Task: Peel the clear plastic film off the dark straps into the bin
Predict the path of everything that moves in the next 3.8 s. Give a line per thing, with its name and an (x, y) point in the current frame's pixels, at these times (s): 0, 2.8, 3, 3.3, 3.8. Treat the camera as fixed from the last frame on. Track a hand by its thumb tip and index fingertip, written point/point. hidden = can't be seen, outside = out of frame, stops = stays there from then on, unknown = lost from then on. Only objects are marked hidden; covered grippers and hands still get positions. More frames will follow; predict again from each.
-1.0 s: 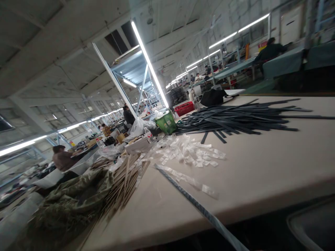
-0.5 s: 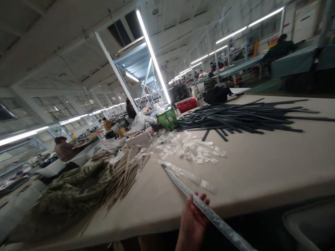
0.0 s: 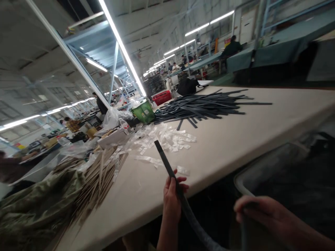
clear plastic film sleeve: (159, 163) (159, 163) (162, 163) (168, 167) (167, 172)
left hand: (174, 177)/(176, 172) (190, 198)/(192, 190) (188, 180)/(186, 172) (190, 189)/(193, 188) (178, 201)/(175, 191)

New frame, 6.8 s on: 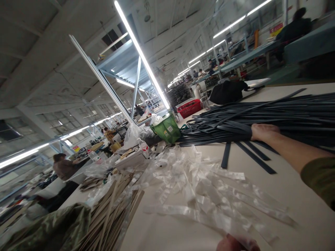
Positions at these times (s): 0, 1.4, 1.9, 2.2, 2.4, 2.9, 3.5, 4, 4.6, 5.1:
clear plastic film sleeve: hidden (190, 222) outside outside outside outside outside hidden hidden outside
bunch of dark straps: (238, 130) outside hidden hidden hidden hidden hidden hidden hidden hidden
right hand: (250, 131)/(254, 133) outside unknown

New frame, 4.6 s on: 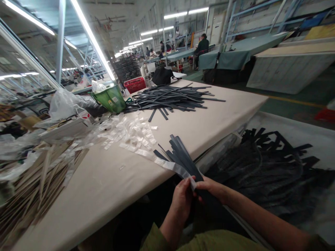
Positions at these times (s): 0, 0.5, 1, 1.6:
clear plastic film sleeve: (163, 163) (150, 163) (146, 162) (142, 161)
bunch of dark straps: (191, 171) (200, 184) (193, 174) (217, 181)
left hand: (188, 178)/(194, 179) (169, 175)/(170, 175) (169, 179)/(169, 181) (156, 171)/(159, 173)
right hand: (191, 185)/(191, 187) (204, 201)/(203, 201) (194, 190)/(195, 194) (214, 207)/(219, 222)

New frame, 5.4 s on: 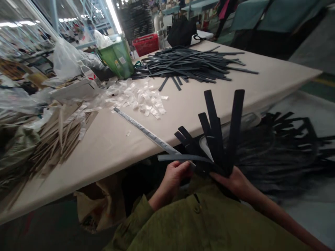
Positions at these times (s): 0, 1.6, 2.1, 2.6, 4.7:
bunch of dark straps: (217, 148) hidden (209, 123) (207, 115) (154, 123)
dark strap in clear film: (162, 144) (175, 158) (181, 189) (179, 189) (184, 172)
left hand: (189, 161)/(189, 163) (184, 163)/(184, 158) (182, 181)/(184, 181) (177, 174)/(184, 179) (163, 140)/(174, 142)

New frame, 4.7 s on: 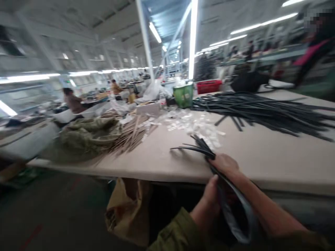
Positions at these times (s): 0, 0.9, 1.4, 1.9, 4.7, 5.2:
bunch of dark straps: (207, 152) (261, 165) (287, 176) outside outside outside
dark strap in clear film: (238, 227) (221, 206) (253, 225) outside hidden hidden
left hand: (217, 173)/(228, 182) (226, 201)/(228, 206) (255, 226)/(258, 234) (281, 249)/outside (239, 241)/(241, 237) (269, 190)/(268, 188)
right hand: (209, 158)/(211, 157) (249, 173)/(239, 175) (272, 195)/(264, 197) outside outside outside/(329, 216)

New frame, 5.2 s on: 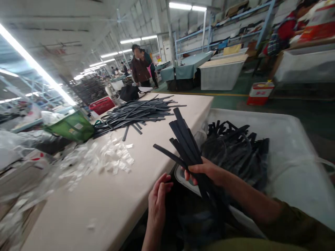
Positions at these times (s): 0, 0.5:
bunch of dark straps: (193, 157) (178, 168)
right hand: (188, 168)/(183, 170) (173, 185)/(178, 195)

